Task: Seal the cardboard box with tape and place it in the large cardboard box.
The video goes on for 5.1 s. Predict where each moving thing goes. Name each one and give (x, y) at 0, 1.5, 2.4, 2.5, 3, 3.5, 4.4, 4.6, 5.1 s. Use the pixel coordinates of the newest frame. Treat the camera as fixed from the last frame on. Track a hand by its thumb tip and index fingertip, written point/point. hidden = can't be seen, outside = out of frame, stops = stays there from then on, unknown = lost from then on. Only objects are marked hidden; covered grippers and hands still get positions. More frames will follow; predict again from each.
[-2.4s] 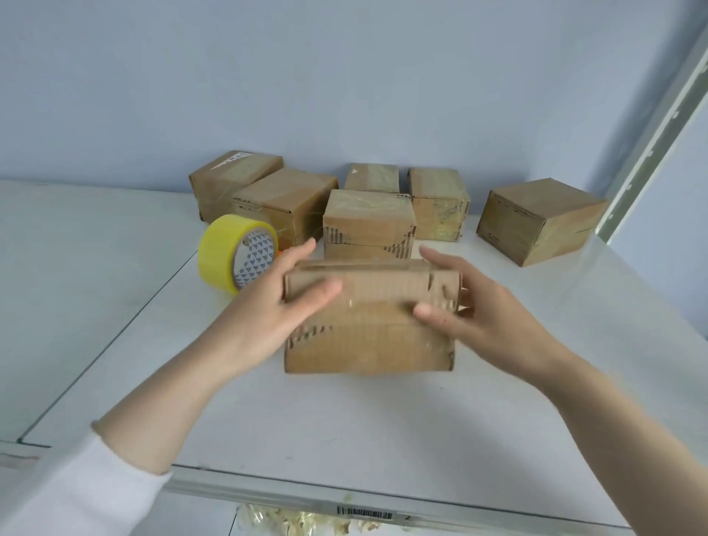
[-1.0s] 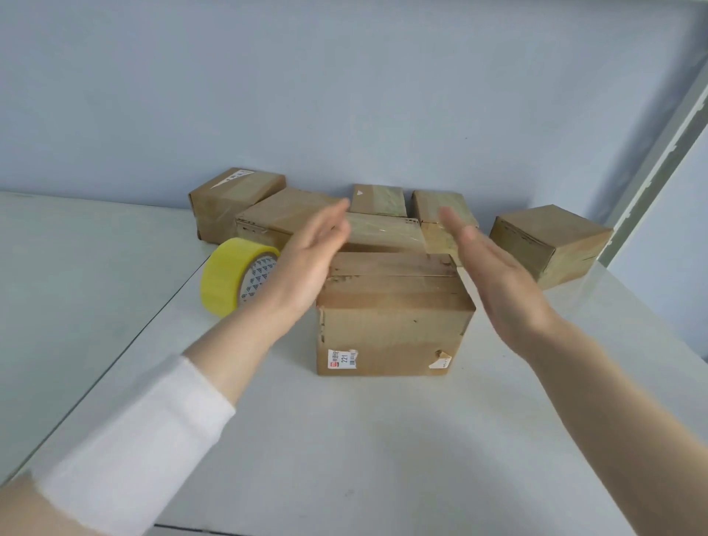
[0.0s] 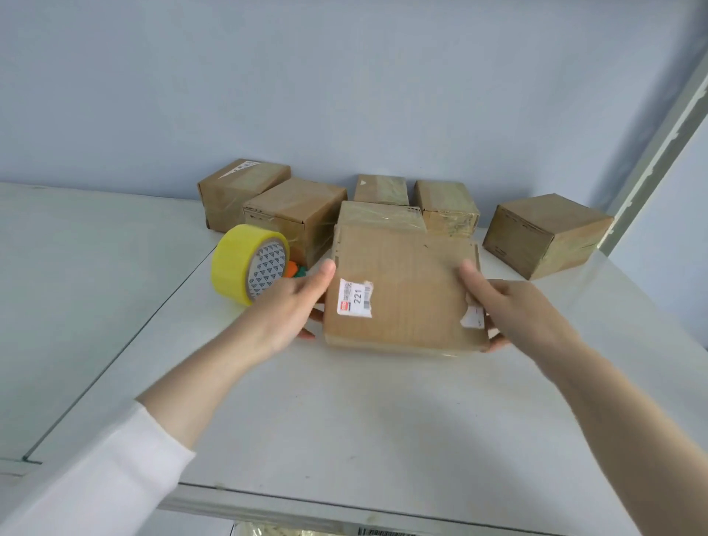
small cardboard box with white label: (406, 290) (408, 312) (396, 308) (400, 310) (436, 371) outside hidden hidden hidden
left hand: (329, 263)/(354, 288) (370, 232)/(348, 255) (410, 246)/(399, 209) (405, 267)/(384, 200) (402, 363)/(405, 280) outside/(491, 453) unknown
right hand: (459, 261)/(448, 300) (449, 240)/(456, 254) (396, 317)/(402, 234) (404, 331)/(396, 242) (472, 353)/(471, 255) unknown

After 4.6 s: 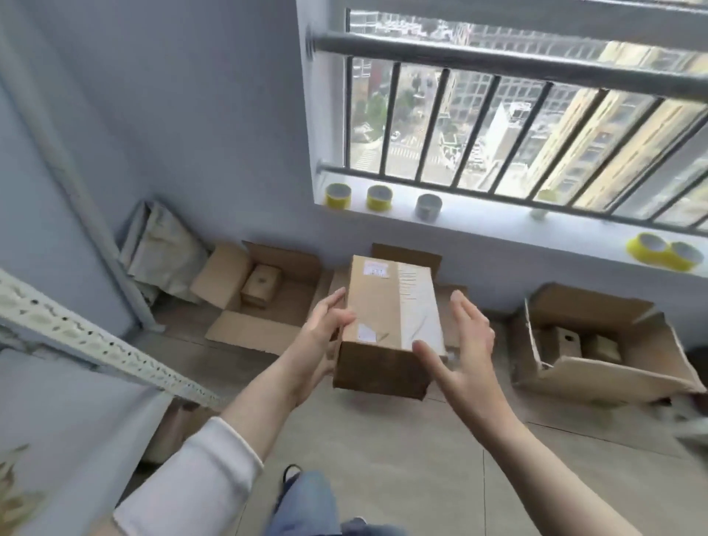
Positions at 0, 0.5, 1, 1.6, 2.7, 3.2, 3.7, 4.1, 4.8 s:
small cardboard box with white label: (387, 326) (414, 264) (417, 276) (409, 311) (412, 305) (412, 305) (412, 305) hidden hidden
left hand: (359, 313)/(354, 288) (404, 265)/(394, 254) (404, 278)/(398, 277) (402, 315)/(397, 314) (393, 274)/(393, 280) (343, 282)/(346, 283) (184, 334)/(189, 324) outside unknown
right hand: (403, 340)/(441, 289) (427, 264)/(445, 269) (420, 284)/(426, 291) (414, 319)/(413, 322) (415, 272)/(412, 284) (383, 265)/(375, 275) (246, 297)/(237, 307) outside outside

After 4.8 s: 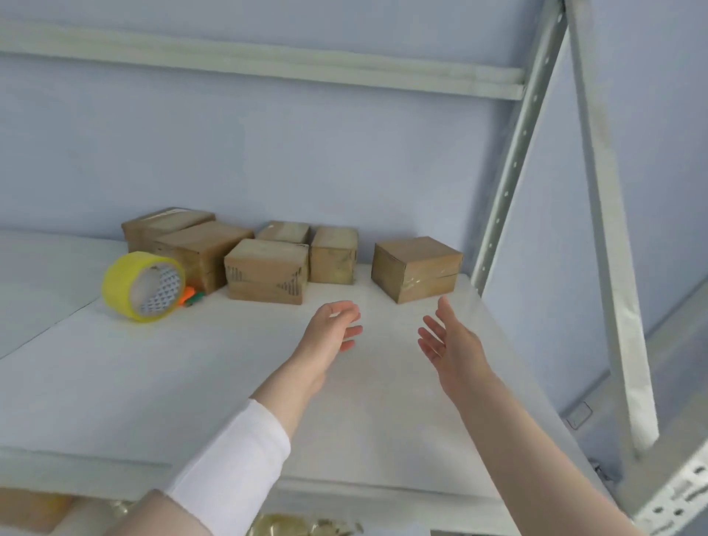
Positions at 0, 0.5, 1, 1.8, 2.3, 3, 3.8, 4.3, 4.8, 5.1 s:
small cardboard box with a hole: (416, 269) (416, 270) (417, 264) (388, 262) (366, 299) (348, 297) (258, 306) (274, 326) stops
yellow tape roll: (144, 286) (144, 286) (144, 286) (144, 286) (144, 286) (144, 286) (144, 286) (144, 286) (154, 292) (110, 308)
left hand: (354, 307)/(354, 305) (396, 250)/(379, 269) (399, 249)/(387, 262) (362, 220)/(385, 259) (348, 267)/(375, 260) (312, 303)/(313, 275) (238, 277)/(257, 282) (249, 291)/(269, 301) (152, 252)/(164, 252) (92, 271)/(76, 264)
right hand: (436, 297)/(429, 308) (453, 247)/(463, 263) (450, 261)/(450, 264) (397, 282)/(368, 258) (410, 251)/(408, 228) (400, 285)/(412, 270) (293, 282)/(291, 279) (307, 305)/(289, 307) (238, 230)/(243, 216) (138, 242)/(158, 237)

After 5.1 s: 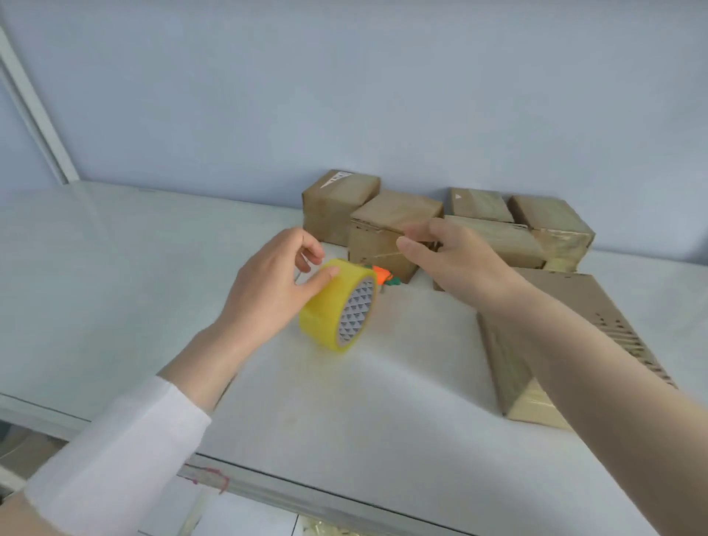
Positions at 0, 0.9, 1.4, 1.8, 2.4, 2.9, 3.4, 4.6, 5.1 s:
yellow tape roll: (338, 305) (384, 283) (606, 256) (604, 297) (619, 298) (640, 275) outside (676, 307) (692, 305)
orange carrot-shaped cutter: (383, 276) (434, 219) (687, 193) (685, 375) hidden hidden (682, 395) stops
left hand: (335, 266)/(319, 257) (399, 222)/(383, 235) (656, 182)/(633, 193) (631, 213)/(623, 219) (626, 217)/(631, 203) (649, 178)/(644, 183) (684, 95)/(671, 105) (550, 268)/(543, 269) (525, 280)/(521, 295)
right hand: (396, 235)/(398, 222) (408, 206)/(422, 196) (701, 165)/(695, 166) (681, 361)/(678, 348) (698, 316)/(640, 310) (651, 308)/(632, 308) outside (678, 237)/(674, 277) (707, 235)/(701, 266)

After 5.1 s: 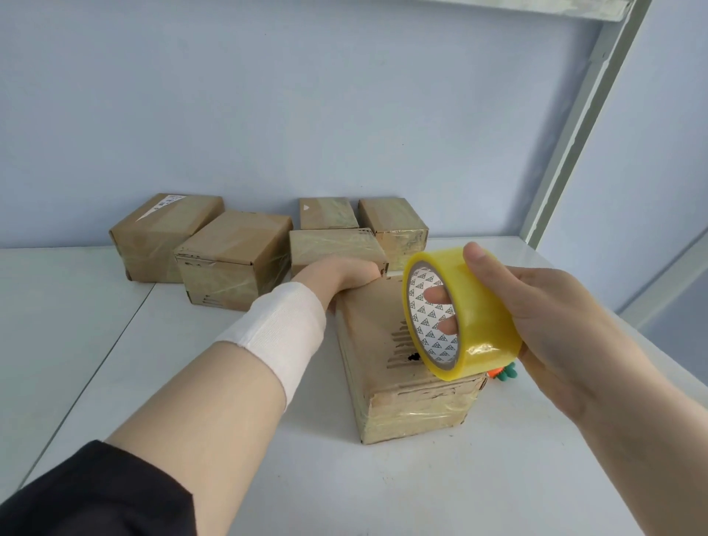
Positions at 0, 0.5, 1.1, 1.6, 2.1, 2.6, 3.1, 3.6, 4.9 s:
small cardboard box with a hole: (407, 360) (407, 360) (411, 365) (418, 363) (436, 373) (436, 373) (436, 373) (436, 373) (386, 306)
yellow tape roll: (462, 313) (463, 314) (501, 352) (518, 478) (518, 465) (516, 464) (516, 464) (511, 461) (438, 211)
left hand: (374, 285)/(374, 300) (396, 242)/(390, 282) (385, 272)/(379, 301) (408, 268)/(396, 285) (454, 285)/(437, 250) (484, 315)/(470, 284) (486, 331)/(484, 305) (447, 286)/(437, 259) (376, 219)/(362, 237)
right hand: (464, 242)/(458, 277) (478, 284)/(437, 315) (503, 345)/(479, 359) (515, 448)/(489, 476) (525, 441)/(493, 467) (520, 440)/(489, 465) (524, 443)/(492, 467) (517, 439)/(487, 469) (435, 189)/(410, 208)

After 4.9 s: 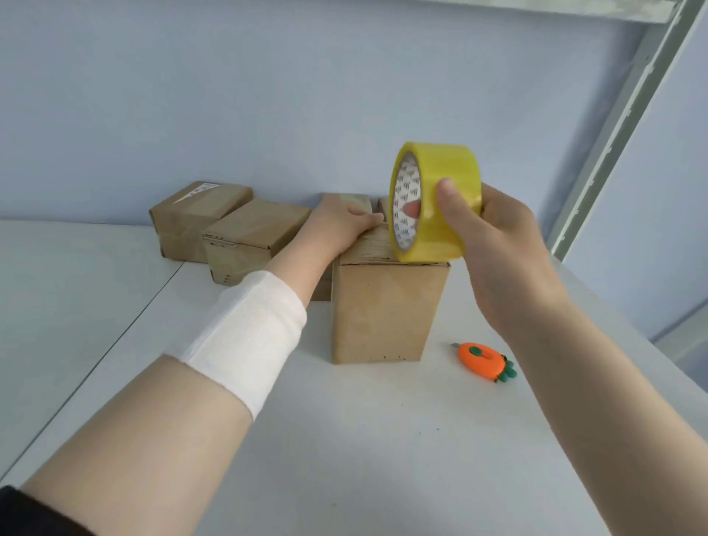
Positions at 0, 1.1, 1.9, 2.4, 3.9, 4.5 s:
small cardboard box with a hole: (387, 296) (383, 292) (393, 323) (400, 334) (440, 334) (408, 319)
yellow tape roll: (435, 202) (442, 310) (408, 227) (425, 260) (504, 231) (473, 252)
left hand: (386, 213)/(371, 229) (389, 276)/(370, 223) (365, 249)/(361, 259) (368, 259)/(368, 266) (422, 272)/(419, 246) (396, 241)/(400, 239)
right hand: (433, 181)/(408, 198) (441, 321)/(421, 333) (400, 220)/(391, 248) (419, 256)/(405, 274) (511, 126)/(469, 172) (491, 174)/(447, 234)

